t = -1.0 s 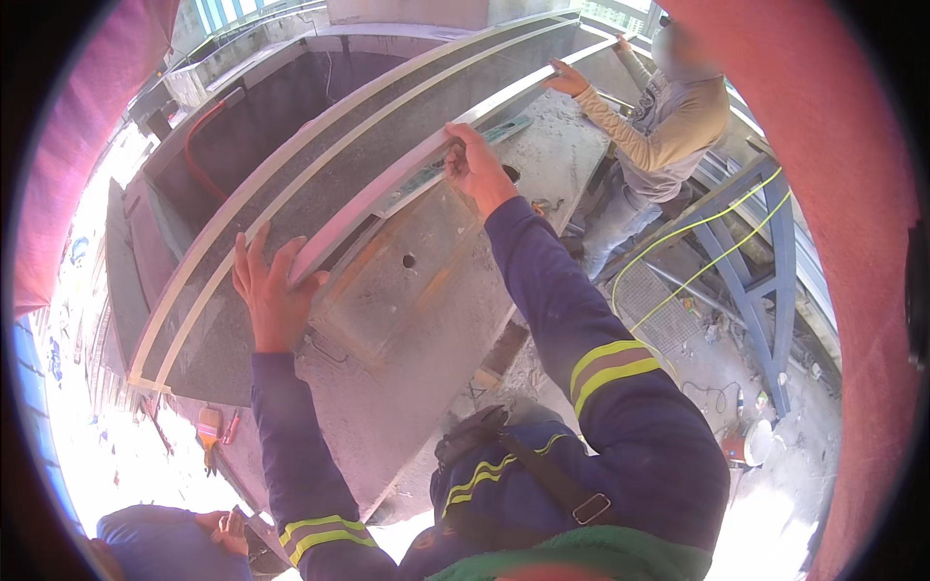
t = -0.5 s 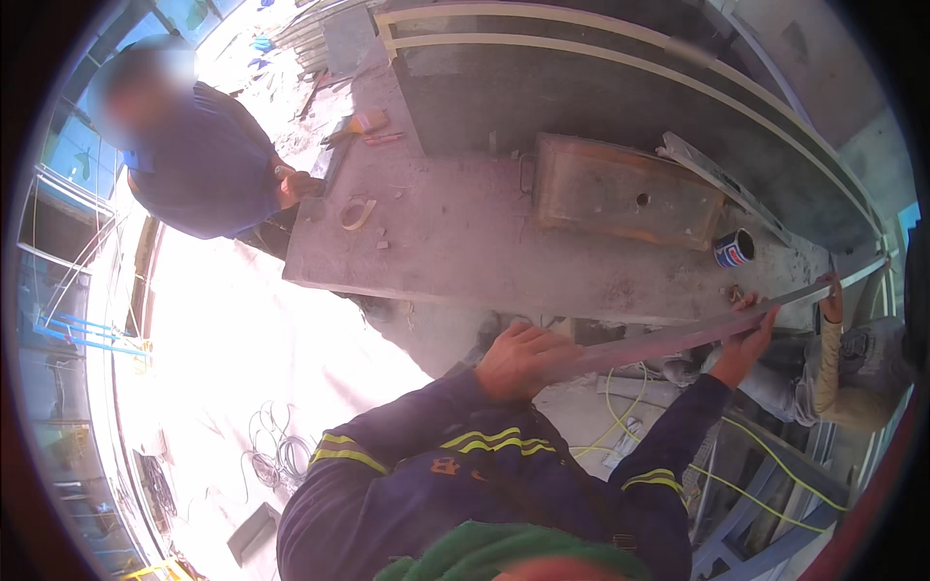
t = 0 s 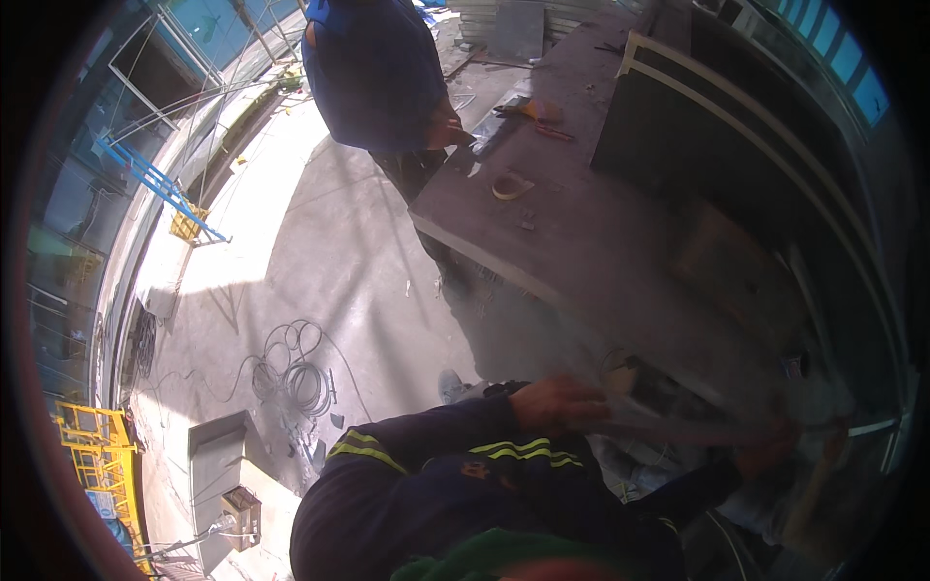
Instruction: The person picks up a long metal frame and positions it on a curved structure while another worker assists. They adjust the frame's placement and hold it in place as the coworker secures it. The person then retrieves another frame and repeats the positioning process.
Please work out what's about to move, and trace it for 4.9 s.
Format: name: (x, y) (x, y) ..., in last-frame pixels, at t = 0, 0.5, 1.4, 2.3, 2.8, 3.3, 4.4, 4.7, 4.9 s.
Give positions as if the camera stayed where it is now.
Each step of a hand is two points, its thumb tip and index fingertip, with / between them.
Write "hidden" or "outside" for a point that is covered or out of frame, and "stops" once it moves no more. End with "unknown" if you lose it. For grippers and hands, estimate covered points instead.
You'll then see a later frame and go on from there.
long aluminum bar: (712, 433) (548, 389) (367, 187) (221, 111) (249, 69) (293, 39) (442, 4) outside outside
left hand: (575, 430)/(608, 411) (382, 340)/(393, 312) (270, 164)/(277, 138) (191, 92)/(198, 87) (221, 44)/(226, 34) (290, 13)/(298, 7) outside outside outside
right hand: (783, 429)/(796, 420) (672, 403)/(682, 395) (499, 236)/(490, 219) (239, 118)/(251, 117) (247, 78)/(260, 66) (278, 40)/(291, 31) outside outside outside

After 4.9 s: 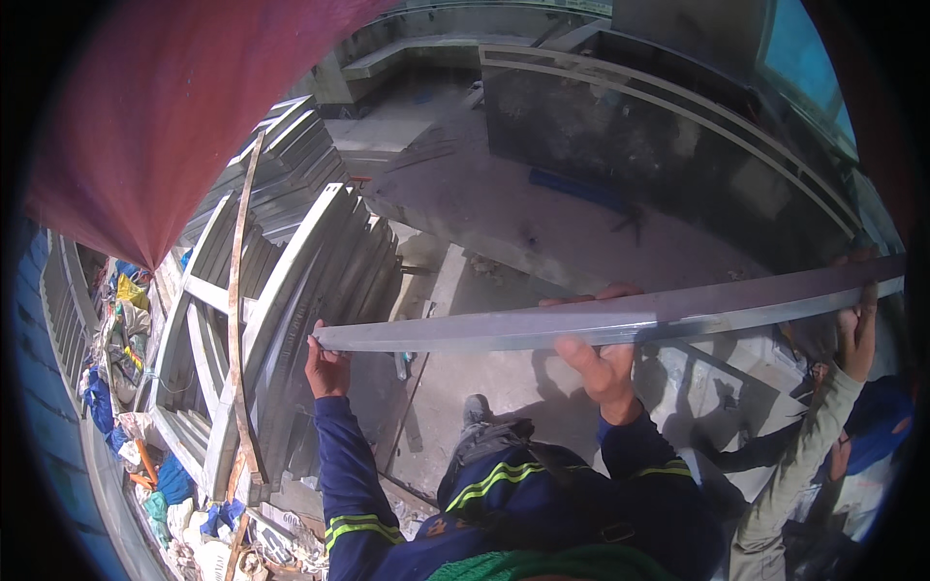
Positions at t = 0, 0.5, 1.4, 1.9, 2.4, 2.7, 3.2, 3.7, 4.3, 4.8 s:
long aluminum bar: (632, 317) (552, 155) (584, 98) (581, 96) (580, 93) (578, 91) (579, 91) (579, 91) (582, 93) (567, 82)
left hand: (306, 337)/(319, 320) (359, 154)/(370, 153) (487, 78)/(483, 81) stops
right hand: (561, 343)/(586, 298) (605, 161)/(609, 159) (637, 114)/(644, 120) (647, 113)/(651, 120) (649, 111)/(653, 118) (648, 107)/(652, 115) (648, 108)/(653, 116) (645, 105)/(654, 116) (643, 113)/(649, 128) (523, 247)/(528, 256)

